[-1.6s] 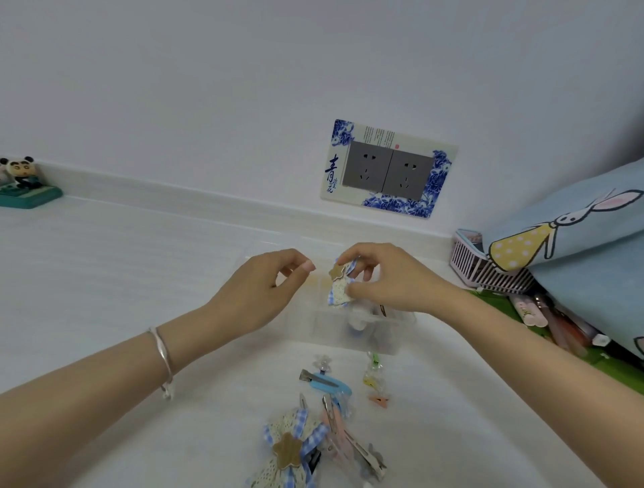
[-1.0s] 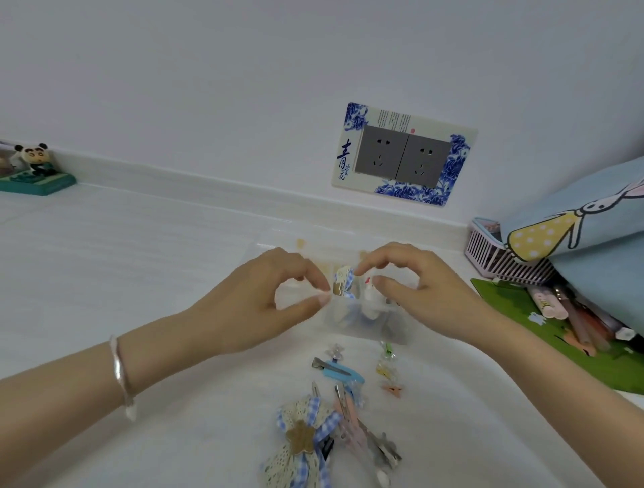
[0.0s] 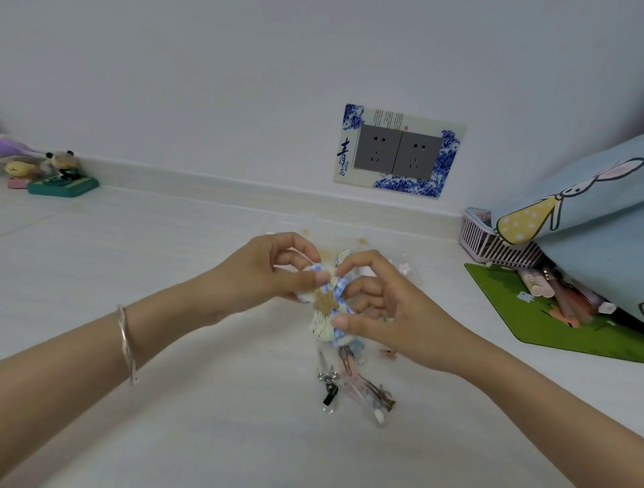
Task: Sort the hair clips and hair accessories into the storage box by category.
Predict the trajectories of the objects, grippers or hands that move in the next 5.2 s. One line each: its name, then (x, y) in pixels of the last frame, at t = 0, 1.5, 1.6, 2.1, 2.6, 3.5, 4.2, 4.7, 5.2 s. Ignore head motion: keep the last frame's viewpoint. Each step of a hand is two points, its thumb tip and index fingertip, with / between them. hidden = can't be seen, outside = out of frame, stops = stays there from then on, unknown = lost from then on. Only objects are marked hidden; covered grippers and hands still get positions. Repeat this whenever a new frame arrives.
blue gingham lace bow clip: (326, 301) (347, 264) (347, 264) (351, 268) stops
long light blue hair clip: (341, 336) (341, 336) (341, 336) (342, 339) (344, 311) (315, 294) stops
long pink hair clip: (349, 368) (349, 368) (349, 368) (349, 368) (349, 368) (349, 368) (352, 368) (369, 351) (325, 254)
left hand: (328, 277)/(321, 265) (328, 243)/(329, 270) (328, 245)/(329, 269) (330, 334)/(339, 326) (326, 306)/(333, 306) (311, 255)/(315, 257) (335, 391)/(338, 344) (345, 353)/(345, 327) (300, 267)/(302, 269)
right hand: (330, 323)/(335, 279) (352, 254)/(354, 282) (351, 254)/(351, 280) (382, 272)/(359, 287) (338, 322)/(330, 297) (315, 250)/(317, 251) (345, 378)/(339, 347) (358, 334)/(360, 323) (324, 236)/(325, 235)

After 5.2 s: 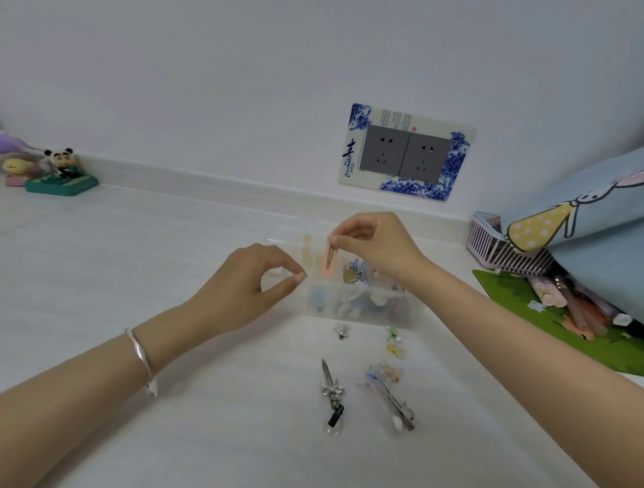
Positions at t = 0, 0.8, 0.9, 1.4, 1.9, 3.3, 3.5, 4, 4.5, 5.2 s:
long pink hair clip: (329, 260) (331, 308) (331, 308) (331, 308) hidden hidden hidden hidden hidden hidden
long translucent white hair clip: (386, 408) (386, 408) (386, 408) (353, 272) hidden hidden hidden hidden hidden hidden
long metal hair clip with gray star: (396, 405) (396, 405) (396, 405) (396, 405) (396, 405) (369, 347) (358, 267) hidden hidden hidden
silver bow hair clip: (331, 388) (331, 388) (331, 388) (331, 388) (331, 388) (321, 378) (325, 370) (318, 285) (329, 240) (327, 284)
left hand: (303, 275)/(305, 276) (312, 291)/(302, 287) (311, 297)/(302, 288) (311, 293)/(304, 288) (310, 292)/(306, 278) (330, 391)/(327, 373) (331, 380)/(326, 373) (307, 289)/(313, 291) (323, 249)/(320, 248) (347, 361)/(349, 340)
right hand: (328, 242)/(330, 240) (384, 433)/(348, 367) (390, 443)/(350, 367) (342, 292)/(339, 257) (330, 272)/(327, 274) (387, 359)/(391, 349) (365, 254)/(362, 249) (329, 246)/(323, 255) (333, 235)/(334, 225) (344, 262)/(337, 260)

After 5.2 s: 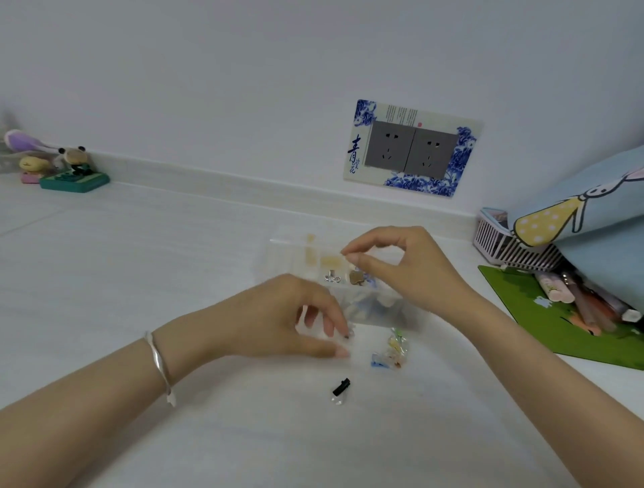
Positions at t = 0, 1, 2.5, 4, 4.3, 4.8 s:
small black hair clip: (340, 388) (295, 257) (298, 314) stops
small blue hair clip: (379, 361) (334, 345) hidden hidden hidden hidden
small orange hair clip: (394, 361) hidden hidden (292, 283) hidden hidden
small purple hair clip: (348, 332) (348, 332) (348, 332) (348, 332) (348, 332) (278, 346)
small yellow hair clip: (395, 346) (395, 346) (395, 346) (395, 346) (395, 346) (321, 351)
left hand: (351, 353)/(353, 334) (295, 259)/(301, 259) (299, 258)/(309, 241) (277, 266)/(296, 252) (279, 268)/(289, 249) (286, 355)/(298, 335)
right hand: (348, 256)/(342, 255) (332, 348)/(324, 344) (378, 368)/(355, 327) (289, 279)/(291, 285) (303, 274)/(297, 277) (317, 350)/(311, 343)

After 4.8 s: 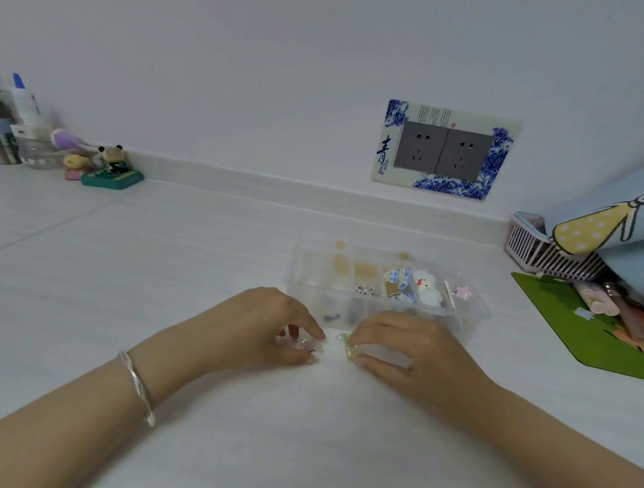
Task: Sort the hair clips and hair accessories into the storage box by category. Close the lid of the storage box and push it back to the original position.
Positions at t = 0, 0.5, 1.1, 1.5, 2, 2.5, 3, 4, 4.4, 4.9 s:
clear storage box with yellow handle: (380, 293) (380, 293) (380, 293) (380, 293) (380, 293) (380, 293) (380, 293) (383, 290) (395, 300) (393, 304)
small purple hair clip: (309, 346) (337, 273) hidden hidden hidden hidden hidden hidden hidden hidden
small yellow hair clip: (351, 353) (355, 349) (352, 350) (364, 270) hidden hidden hidden hidden hidden hidden
small green hair clip: (345, 340) (345, 340) (345, 340) (345, 340) (345, 340) (340, 350) (343, 285) hidden hidden hidden
left hand: (321, 356)/(331, 336) (332, 281)/(345, 269) (347, 275)/(347, 273) (324, 269)/(329, 236) (323, 284)/(322, 241) (327, 284)/(323, 246) (326, 284)/(322, 244) (325, 195)/(316, 203) (330, 225)/(341, 226) (332, 296)/(353, 261)
right hand: (353, 353)/(346, 345) (353, 350)/(345, 342) (355, 350)/(348, 346) (366, 270)/(366, 264) (362, 281)/(352, 278) (348, 353)/(335, 349) (345, 272)/(329, 246) (463, 232)/(448, 233) (461, 265)/(455, 250) (441, 320)/(428, 284)

